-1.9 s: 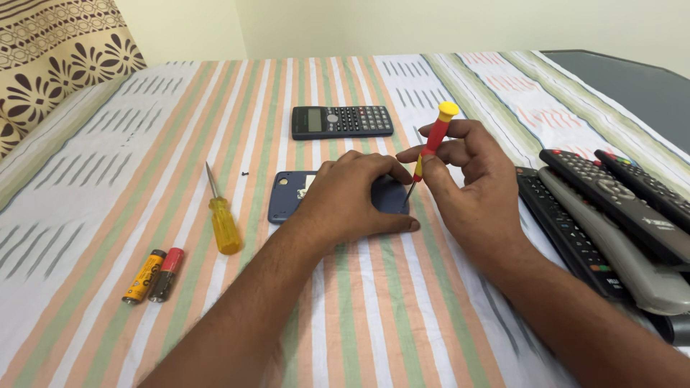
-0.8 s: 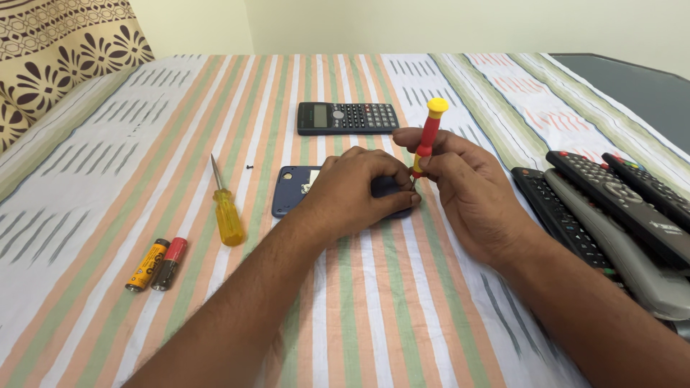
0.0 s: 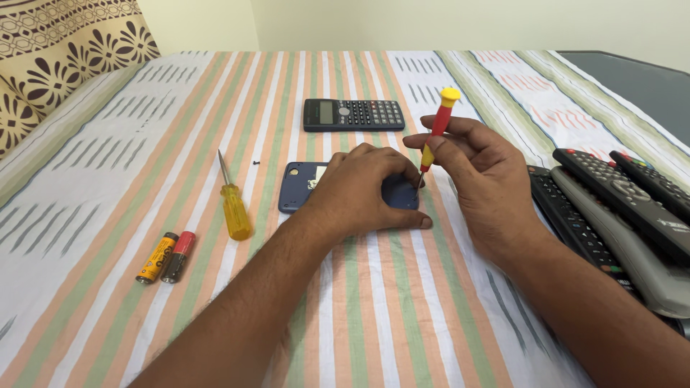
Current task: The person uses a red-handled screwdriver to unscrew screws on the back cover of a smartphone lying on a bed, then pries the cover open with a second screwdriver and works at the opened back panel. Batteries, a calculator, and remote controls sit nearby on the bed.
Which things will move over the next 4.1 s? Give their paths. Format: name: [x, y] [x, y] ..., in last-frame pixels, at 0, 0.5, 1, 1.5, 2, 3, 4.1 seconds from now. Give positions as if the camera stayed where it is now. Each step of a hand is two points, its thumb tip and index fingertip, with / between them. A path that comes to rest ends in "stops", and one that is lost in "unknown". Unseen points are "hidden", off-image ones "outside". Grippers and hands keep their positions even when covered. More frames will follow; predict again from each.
left hand: [429, 233]/[414, 188] [424, 201]/[414, 192] [433, 226]/[415, 196] [426, 195]/[414, 192] [429, 198]/[417, 193] [430, 200]/[420, 190] [432, 204]/[420, 193]
right hand: [436, 141]/[427, 124] [440, 146]/[428, 129] [435, 151]/[438, 122] [438, 152]/[432, 122] [439, 147]/[444, 120] [436, 151]/[438, 119] [444, 146]/[455, 111]

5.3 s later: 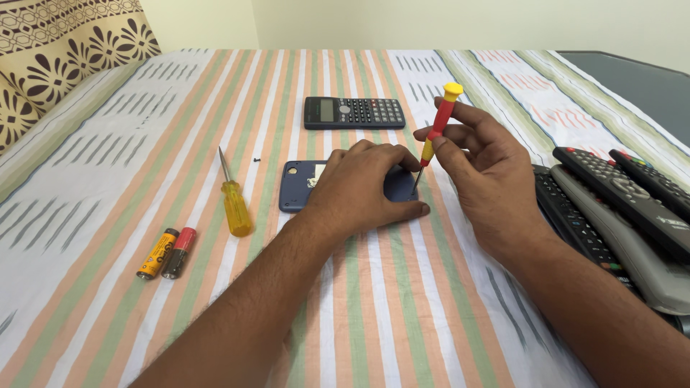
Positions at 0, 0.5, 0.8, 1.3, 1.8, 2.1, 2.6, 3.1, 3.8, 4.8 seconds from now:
left hand: [428, 217]/[413, 174] [424, 192]/[410, 188] [428, 216]/[415, 180] [423, 192]/[413, 185] [429, 217]/[415, 187] [426, 203]/[416, 187] [421, 194]/[412, 186] [423, 195]/[412, 189] [430, 223]/[407, 119] [431, 215]/[415, 170]
right hand: [440, 141]/[440, 107] [429, 146]/[438, 113] [433, 146]/[437, 114] [431, 145]/[430, 113] [434, 146]/[433, 122] [434, 146]/[431, 121] [425, 149]/[429, 129] [429, 148]/[426, 130] [445, 145]/[460, 106] [441, 147]/[453, 108]

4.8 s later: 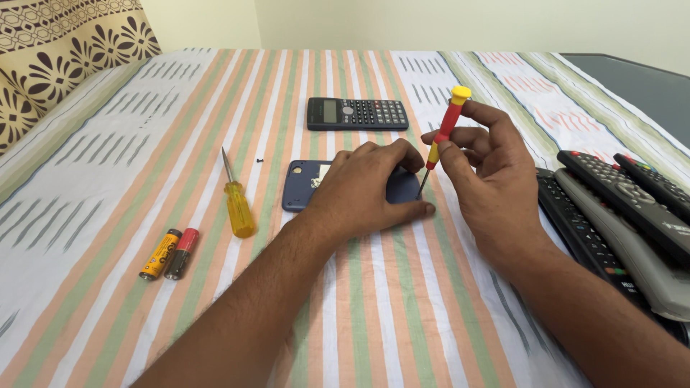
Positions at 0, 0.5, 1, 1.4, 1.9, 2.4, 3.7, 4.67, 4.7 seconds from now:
red and yellow screwdriver: [444, 134] [447, 135] [448, 132] [439, 131] [443, 131] [443, 132] [440, 130] [469, 123] [469, 123]
left hand: [432, 215]/[416, 170] [427, 199]/[413, 191] [434, 218]/[415, 182] [426, 196]/[414, 190] [432, 220]/[419, 183] [425, 193]/[415, 187] [421, 196]/[414, 187] [418, 201]/[424, 179] [418, 201]/[425, 181]
right hand: [442, 147]/[455, 108] [430, 149]/[439, 119] [444, 147]/[445, 110] [432, 148]/[436, 116] [434, 149]/[443, 108] [429, 147]/[449, 103] [422, 155]/[440, 117] [462, 137]/[471, 112] [462, 137]/[471, 112]

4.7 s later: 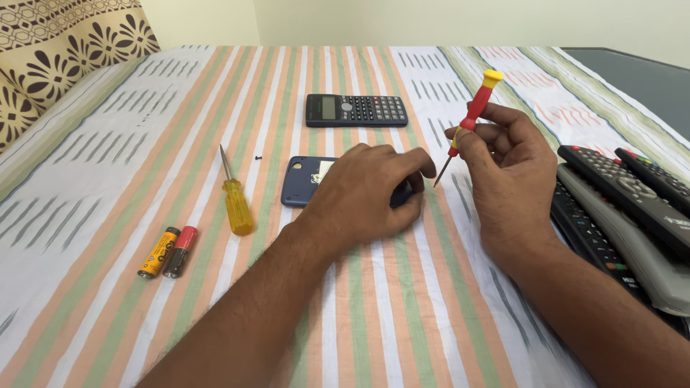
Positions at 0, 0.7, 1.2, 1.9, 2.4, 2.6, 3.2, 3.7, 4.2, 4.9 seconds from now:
red and yellow screwdriver: [469, 121] [483, 121] [487, 123] hidden hidden hidden [457, 180] stops
tiny black screw: hidden hidden hidden [399, 160] [403, 164] [403, 162] [412, 157] [413, 156] [408, 162] hidden
left hand: [418, 200]/[425, 179] [418, 190]/[425, 180] [415, 171]/[417, 154] [395, 147]/[390, 127] [396, 155]/[396, 134] [398, 156]/[398, 134] [402, 163]/[399, 165] [405, 163]/[398, 161] [407, 161]/[397, 162] [347, 209]/[337, 191]
right hand: [462, 135]/[471, 110] [475, 136]/[487, 111] [476, 141]/[483, 120] [405, 178]/[408, 162] [403, 178]/[407, 171] [403, 177]/[407, 168] [415, 171]/[419, 165] [413, 172]/[416, 163] [411, 172]/[417, 163] [302, 153]/[305, 149]

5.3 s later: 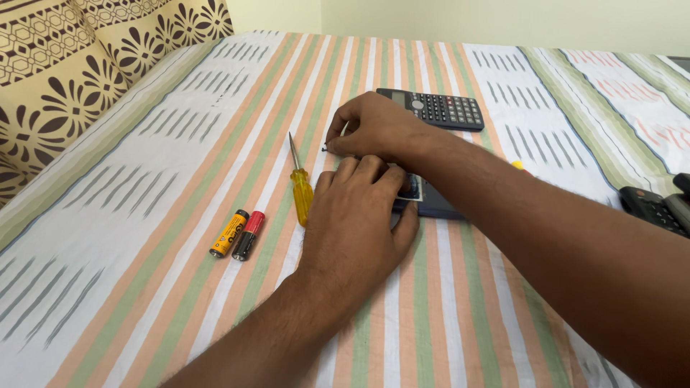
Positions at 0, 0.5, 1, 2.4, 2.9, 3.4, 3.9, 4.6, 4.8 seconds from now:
red and yellow screwdriver: [547, 191] [547, 191] [547, 191] [548, 189] [526, 183] [558, 164] [570, 136] [550, 142] [550, 140]
dark blue phone-like device with sticker: [416, 191] [416, 191] [416, 191] [424, 189] [426, 189] [434, 184] [448, 184] [455, 183] [462, 187]
left hand: [407, 210]/[396, 183] [408, 211]/[396, 186] [421, 218]/[377, 160] [439, 231]/[397, 124] [431, 234]/[394, 128] [445, 252]/[406, 118] [414, 236]/[401, 116] [405, 214]/[381, 110] [412, 220]/[390, 111]
right hand: [337, 153]/[337, 148] [336, 151]/[340, 145] [465, 106]/[457, 101] [534, 182]/[538, 171] [479, 210]/[505, 171] [521, 161]/[542, 157] [538, 132]/[537, 128] [531, 140]/[533, 119] [528, 137]/[539, 115]

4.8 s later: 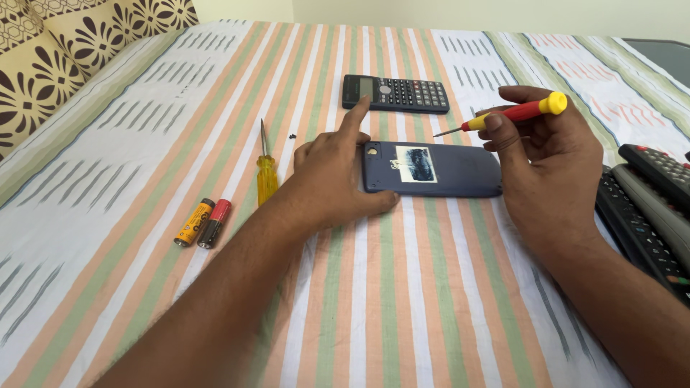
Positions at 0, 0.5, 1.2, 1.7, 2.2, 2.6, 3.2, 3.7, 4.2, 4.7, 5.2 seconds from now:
red and yellow screwdriver: [503, 116] [509, 88] [499, 111] [502, 108] [601, 95] [574, 99] [578, 101] [557, 99] [477, 102] [420, 87] [430, 81]
left hand: [387, 205]/[359, 99] [411, 203]/[365, 101] [412, 202]/[373, 116] [411, 203]/[372, 119] [417, 209]/[373, 122] [421, 215]/[379, 155] [388, 191]/[365, 116] [401, 199]/[365, 111] [410, 210]/[373, 100] stops
right hand: [489, 117]/[499, 95] [507, 82]/[552, 54] [494, 108]/[533, 68] [506, 93]/[545, 51] [602, 95]/[665, 71] [577, 107]/[624, 75] [584, 103]/[632, 72] [563, 100]/[603, 74] [480, 104]/[514, 59] [427, 88]/[447, 37] [434, 83]/[461, 30]

